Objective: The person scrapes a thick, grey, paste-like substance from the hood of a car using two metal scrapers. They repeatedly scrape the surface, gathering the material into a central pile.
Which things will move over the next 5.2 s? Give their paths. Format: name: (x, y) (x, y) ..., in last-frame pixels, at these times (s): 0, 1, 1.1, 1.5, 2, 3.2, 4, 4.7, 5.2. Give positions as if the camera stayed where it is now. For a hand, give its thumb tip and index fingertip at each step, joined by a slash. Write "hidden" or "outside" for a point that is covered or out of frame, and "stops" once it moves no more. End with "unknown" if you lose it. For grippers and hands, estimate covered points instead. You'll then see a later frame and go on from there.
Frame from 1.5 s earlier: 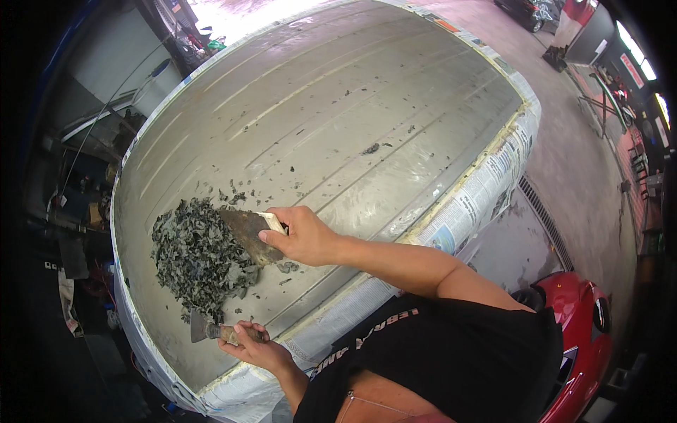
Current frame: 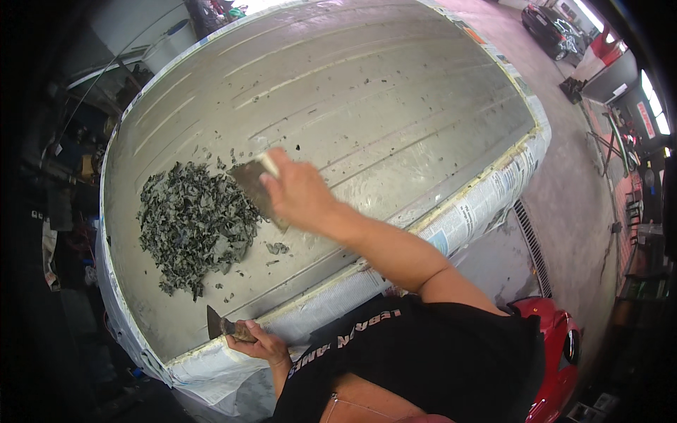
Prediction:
wide metal scraper with white grip: (259, 185) (412, 139) (409, 120) (421, 83) (399, 77) (299, 169) (257, 262) (226, 281) (226, 317)
narrow putty knife with wooden handle: (226, 327) (229, 332) (230, 332) (235, 328) (237, 327) (221, 321) (252, 308) (241, 306) (286, 79)
left hand: (245, 324)/(224, 328) (247, 329)/(227, 334) (247, 328)/(228, 333) (253, 326)/(233, 328) (255, 327)/(234, 327) (240, 320)/(233, 312) (258, 317)/(262, 298) (250, 317)/(251, 296) (270, 333)/(238, 331)
right hand: (274, 173)/(283, 149) (416, 124)/(412, 115) (411, 110)/(409, 101) (421, 70)/(423, 67) (395, 66)/(390, 60) (302, 165)/(305, 157) (279, 272)/(277, 258) (272, 325)/(251, 297) (291, 88)/(295, 73)

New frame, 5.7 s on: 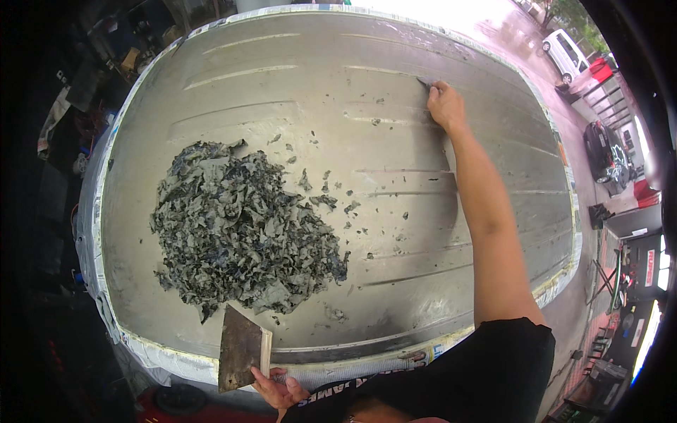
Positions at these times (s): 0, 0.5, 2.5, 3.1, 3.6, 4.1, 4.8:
wide metal scraper with white grip: (243, 347) (247, 348) (241, 363) stops
narrow putty knife with wooden handle: (427, 86) (430, 81) (435, 77) (422, 69) (427, 70) stops
left hand: (288, 377)/(246, 367) (292, 381)/(252, 370) (293, 401)/(243, 381) (300, 400)/(237, 380) (299, 407)/(236, 385) (304, 403)/(240, 381) (302, 401)/(243, 383)
right hand: (434, 89)/(434, 85) (431, 86)/(432, 82) (442, 85)/(440, 70) (431, 78)/(429, 64) (435, 79)/(433, 67) stops

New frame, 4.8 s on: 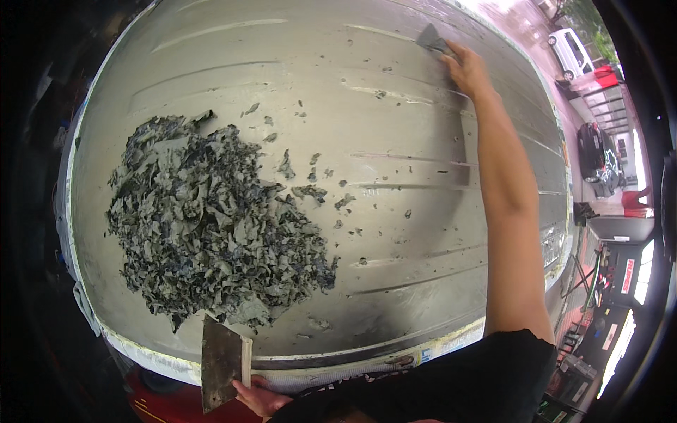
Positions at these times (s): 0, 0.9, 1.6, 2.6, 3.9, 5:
narrow putty knife with wooden handle: (439, 44) (421, 40) (424, 51) (416, 51) (472, 42) (471, 59)
left hand: (286, 399)/(225, 380) (290, 400)/(221, 376) (296, 400)/(228, 379) (291, 392)/(230, 375) (280, 378)/(234, 365) (255, 375)/(222, 367)
right hand: (445, 55)/(446, 39) (433, 52)/(431, 37) (432, 59)/(433, 57) (424, 51)/(426, 52) (476, 49)/(478, 46) (477, 69)/(476, 55)

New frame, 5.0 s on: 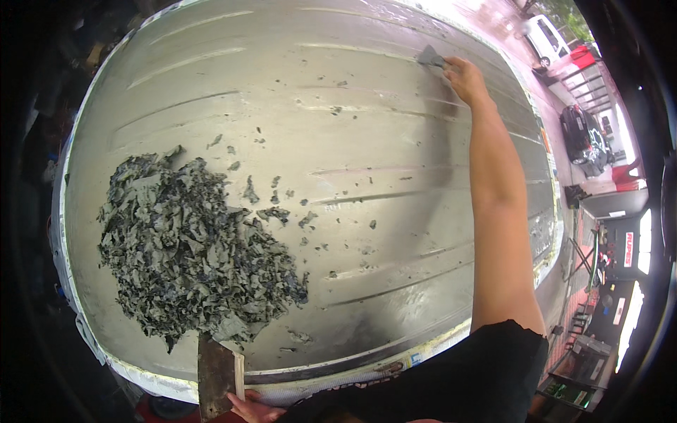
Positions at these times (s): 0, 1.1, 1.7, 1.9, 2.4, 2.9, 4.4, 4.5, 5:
narrow putty knife with wooden handle: (438, 61) (430, 59) (458, 75) (440, 74) (432, 62) (421, 56) (398, 50) (385, 46) (392, 48)
left hand: (255, 391)/(223, 385) (241, 392)/(218, 387) (239, 393)/(220, 388) (232, 392)/(218, 385) (244, 392)/(226, 385) (264, 397)/(225, 389) (267, 394)/(234, 386) (270, 399)/(226, 386) (280, 405)/(225, 392)
right hand: (445, 71)/(443, 57) (441, 74)/(440, 60) (464, 84)/(467, 75) (446, 83)/(446, 74) (443, 68)/(439, 59) (436, 60)/(429, 53) (409, 63)/(408, 47) (398, 59)/(396, 42) (401, 59)/(399, 44)

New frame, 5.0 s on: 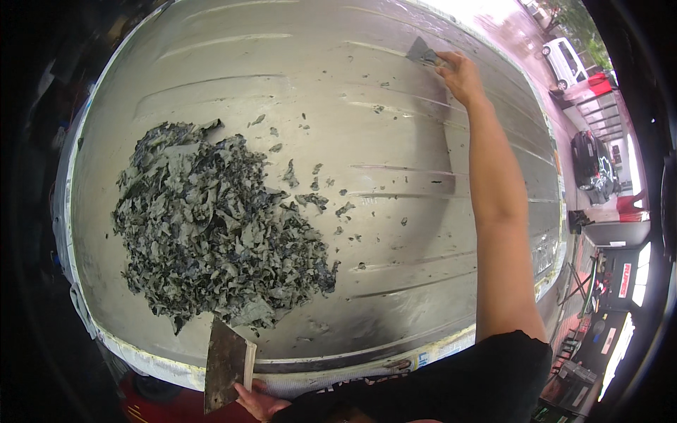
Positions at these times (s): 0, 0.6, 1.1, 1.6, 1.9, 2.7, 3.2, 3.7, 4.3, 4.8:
narrow putty knife with wooden handle: (429, 56) (440, 74) (413, 66) (442, 66) (421, 68) (465, 76) (433, 47) (342, 24) (374, 33) (384, 63)
left hand: (275, 396)/(219, 379) (286, 398)/(220, 375) (292, 398)/(227, 382) (279, 384)/(226, 371) (290, 394)/(231, 376) (256, 374)/(235, 369) (270, 391)/(231, 376) (274, 393)/(232, 378) (283, 396)/(224, 373) (301, 394)/(236, 373)
right hand: (437, 68)/(436, 53) (450, 82)/(450, 72) (425, 68)/(428, 68) (444, 74)/(448, 69) (426, 73)/(432, 72) (471, 82)/(474, 76) (444, 50)/(439, 41) (357, 24)/(349, 15) (391, 35)/(382, 23) (400, 59)/(383, 53)

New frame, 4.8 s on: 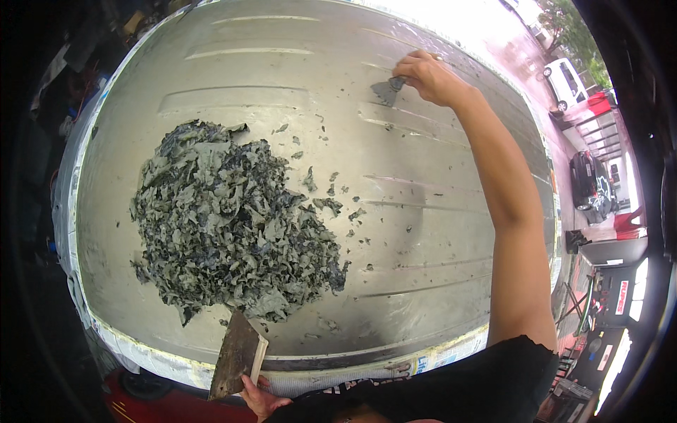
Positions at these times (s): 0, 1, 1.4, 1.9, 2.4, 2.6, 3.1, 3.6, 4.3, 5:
wide metal scraper with white grip: (239, 353) (234, 335) (228, 344) (235, 344) (229, 367) (211, 378) (180, 336) (177, 317) (138, 313) (128, 316)
narrow putty knife with wooden handle: (395, 85) (372, 346) (377, 380) (307, 329) (344, 342) (338, 338) (295, 359) (249, 352) (262, 287) (238, 296)
left hand: (299, 397)/(236, 372) (272, 373)/(231, 350) (271, 371)/(230, 355) (272, 367)/(235, 353) (202, 375)/(178, 353) (173, 380)/(146, 353) (143, 331)/(124, 294) (154, 313)/(139, 286) (110, 307)/(95, 279) (107, 318)/(91, 293)
right hand: (409, 82)/(394, 76) (384, 359)/(388, 339) (390, 400)/(390, 369) (311, 345)/(303, 325) (336, 365)/(355, 338) (333, 361)/(349, 334) (301, 372)/(303, 354) (271, 382)/(277, 338) (261, 319)/(274, 278) (256, 329)/(269, 286)

